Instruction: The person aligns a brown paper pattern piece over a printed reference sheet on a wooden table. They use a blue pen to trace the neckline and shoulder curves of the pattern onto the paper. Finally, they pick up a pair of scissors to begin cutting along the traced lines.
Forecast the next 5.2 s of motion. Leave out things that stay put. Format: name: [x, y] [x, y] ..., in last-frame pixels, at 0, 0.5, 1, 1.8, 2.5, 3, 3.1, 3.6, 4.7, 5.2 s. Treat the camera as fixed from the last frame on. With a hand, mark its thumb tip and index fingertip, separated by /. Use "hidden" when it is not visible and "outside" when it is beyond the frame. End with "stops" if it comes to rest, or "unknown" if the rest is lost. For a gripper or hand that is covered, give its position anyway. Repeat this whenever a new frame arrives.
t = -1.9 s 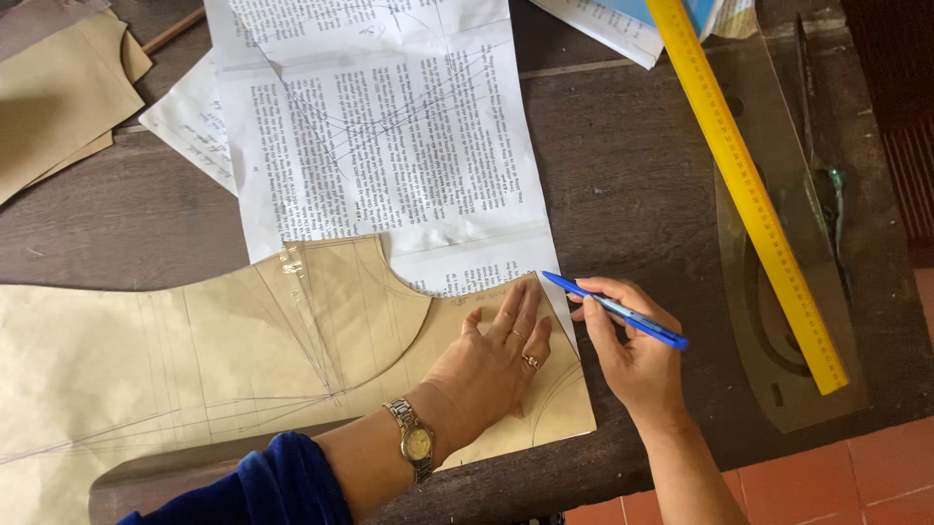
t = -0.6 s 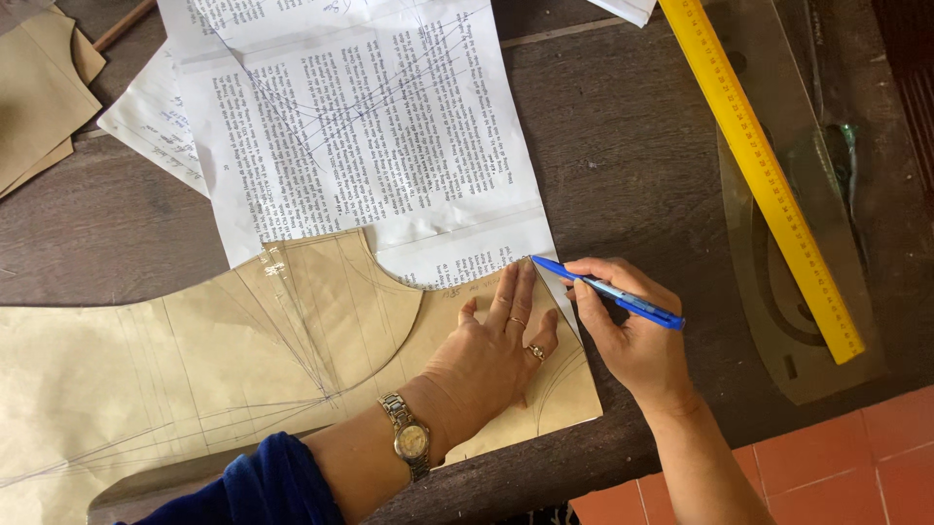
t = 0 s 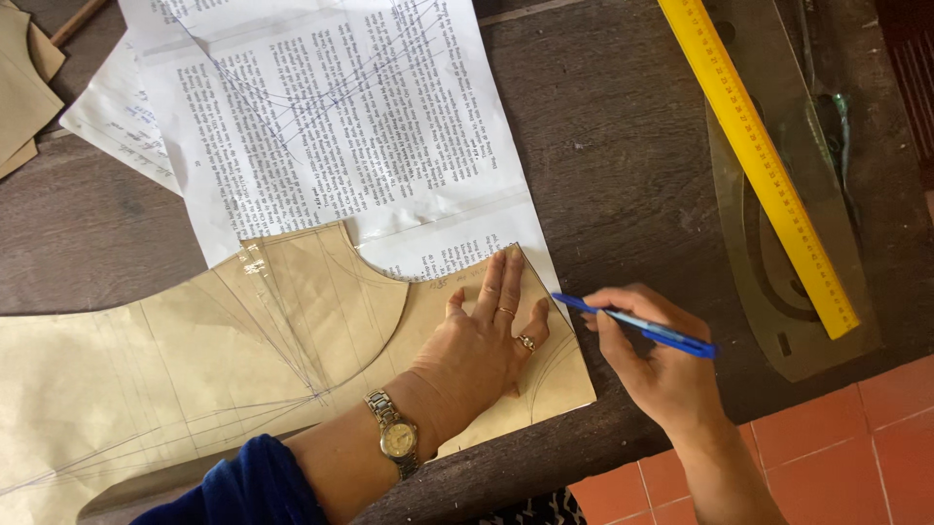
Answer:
blue pen: [635, 324] [649, 343] [663, 367] [674, 386] [674, 391] [671, 392] [673, 392] [673, 392] [669, 380] [669, 383]
left hand: [527, 380]/[546, 300] [525, 392]/[571, 339] [527, 389]/[573, 338] [515, 385]/[579, 354] [529, 400]/[584, 360] [529, 397]/[590, 362] [528, 392]/[593, 362] [531, 396]/[593, 366] [537, 396]/[579, 340] [539, 392]/[581, 339]
right hand: [599, 313]/[588, 306] [610, 334]/[602, 326] [623, 357]/[615, 349] [629, 366]/[622, 355] [626, 369]/[619, 361] [626, 372]/[618, 361] [628, 371]/[620, 361] [627, 368]/[620, 358] [622, 357]/[623, 351] [622, 358]/[623, 352]

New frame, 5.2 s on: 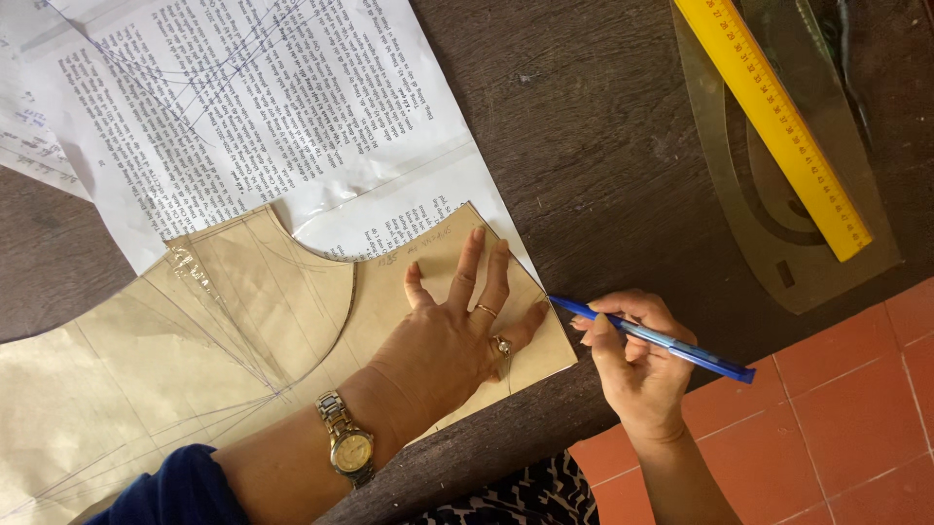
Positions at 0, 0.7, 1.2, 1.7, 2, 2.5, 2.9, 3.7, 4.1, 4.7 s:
blue pen: [651, 337] [651, 357] [669, 397] [674, 406] [677, 413] [694, 396] [512, 276] [496, 270] [494, 270] [488, 272]
left hand: [514, 363]/[551, 300] [502, 370]/[563, 328] [507, 375]/[563, 331] [482, 346]/[577, 334] [484, 349]/[577, 335] [502, 372]/[504, 293] [504, 383]/[542, 336] [336, 351]/[344, 293] [349, 350]/[374, 287] [441, 357]/[441, 295]
right hand: [599, 316]/[598, 310] [596, 325]/[591, 322] [615, 367]/[607, 361] [621, 378]/[612, 372] [628, 385]/[616, 378] [638, 366]/[629, 348] [498, 288]/[455, 250] [469, 263]/[450, 255] [468, 264]/[444, 253] [461, 266]/[433, 250]

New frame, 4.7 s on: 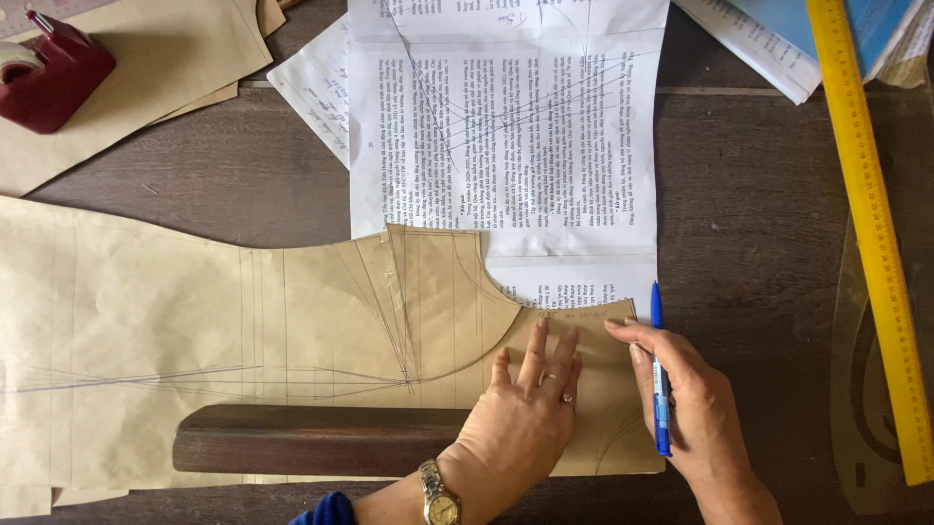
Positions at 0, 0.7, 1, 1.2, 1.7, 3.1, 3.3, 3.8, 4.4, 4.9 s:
blue pen: [660, 370] [602, 306] [602, 307] [602, 306] [632, 302] [744, 294] [727, 299] [719, 299] [688, 342] [589, 346]
left hand: [553, 413]/[574, 361] [556, 402]/[582, 344] [558, 402]/[584, 345] [558, 404]/[584, 346] [560, 406]/[587, 352] [595, 395]/[621, 345] [598, 387]/[625, 338] [591, 395]/[619, 344] [590, 381]/[602, 342] [530, 405]/[546, 377]
right hand: [633, 354]/[615, 331] [559, 309]/[549, 303] [558, 308]/[547, 301] [559, 309]/[550, 301] [588, 306]/[579, 304] [684, 289]/[672, 294] [676, 292]/[663, 296] [670, 293]/[658, 297] [663, 314]/[647, 290] [562, 331]/[550, 315]

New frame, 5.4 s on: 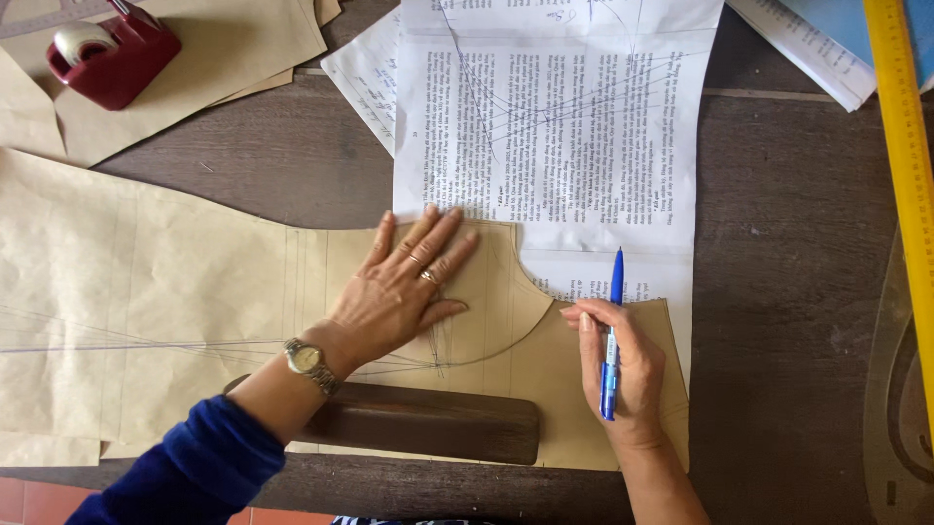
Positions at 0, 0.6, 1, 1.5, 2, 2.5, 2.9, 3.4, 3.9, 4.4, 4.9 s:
blue pen: [613, 334] [611, 335] [611, 335] [615, 333] [642, 301] [602, 287] [600, 288] [598, 288] [630, 301] [597, 310] [587, 318]
left hand: [470, 306]/[475, 229] [493, 323]/[532, 316] [529, 355]/[543, 318] [518, 344]/[555, 334] [512, 343]/[555, 332] [512, 339]/[554, 335] [513, 340]/[553, 334] [514, 341]/[552, 334] [513, 337]/[553, 329] [512, 342]/[553, 334] [528, 349]/[528, 300]
right hand: [585, 320]/[578, 306] [583, 320]/[578, 307] [582, 321]/[579, 305] [592, 317]/[582, 301] [603, 290]/[583, 269] [565, 281]/[555, 273] [563, 281]/[550, 273] [562, 282]/[549, 275] [589, 297]/[580, 294] [576, 298]/[562, 276] [568, 306]/[557, 292]

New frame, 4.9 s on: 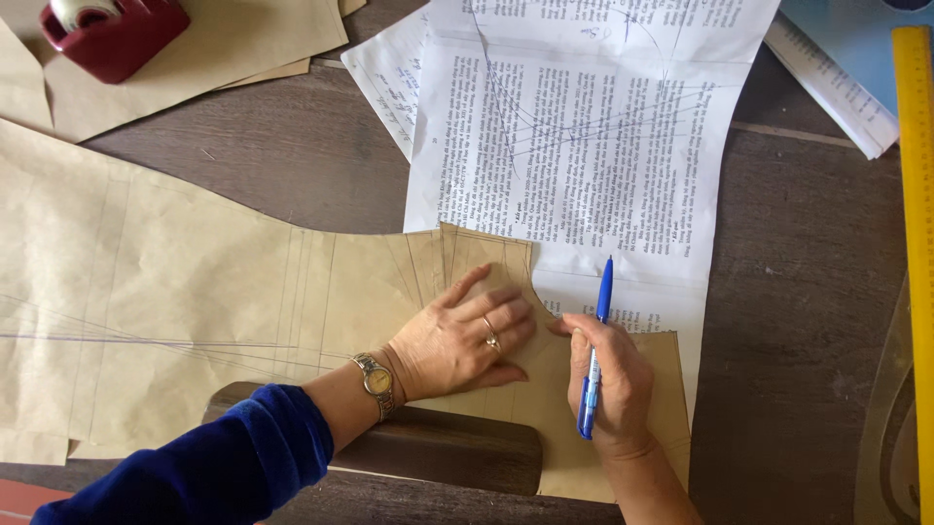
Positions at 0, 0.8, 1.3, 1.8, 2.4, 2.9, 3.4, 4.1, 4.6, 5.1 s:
blue pen: [597, 349] [638, 317] [615, 277] [603, 271] [595, 242] [596, 243] [597, 228] [615, 224] [774, 265] [790, 258]
left hand: [532, 374]/[535, 323] [521, 347]/[536, 320] [512, 344]/[534, 323] [510, 344]/[535, 322] [510, 343]/[535, 321] [514, 336]/[532, 306] [514, 337]/[528, 297] [514, 337]/[532, 298] [519, 341]/[531, 303] [517, 344]/[530, 307]
right hand: [577, 334]/[567, 318] [609, 306]/[600, 268] [579, 281]/[571, 285] [569, 274]/[563, 278] [559, 243]/[552, 248] [560, 242]/[554, 244] [565, 227]/[556, 231] [582, 219]/[566, 217] [757, 283]/[759, 237] [803, 296]/[777, 236]

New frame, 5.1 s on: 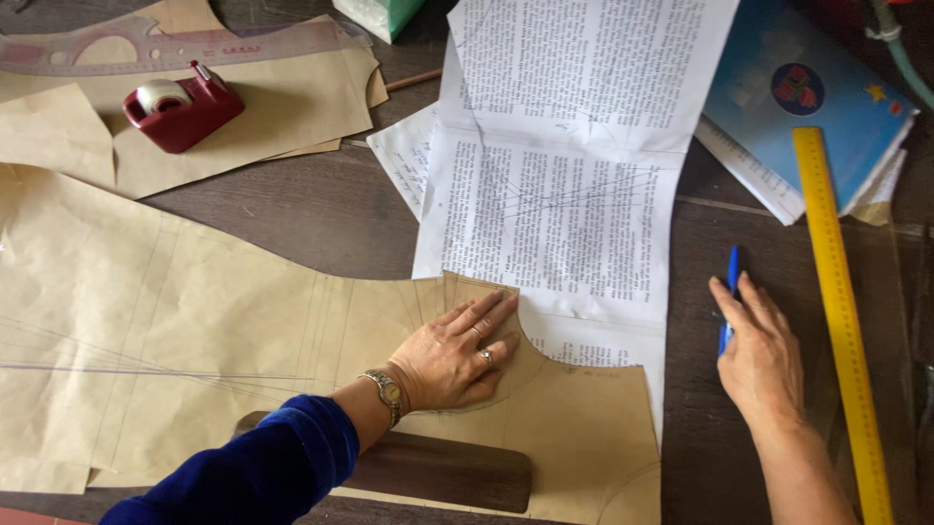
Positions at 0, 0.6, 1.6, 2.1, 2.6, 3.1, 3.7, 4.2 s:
scissors with dark green handles: hidden [930, 381] [930, 381] [826, 382] [734, 383] [651, 383] [659, 395] [786, 411]
right hand: [742, 332]/[716, 282] [808, 379]/[809, 352] unknown

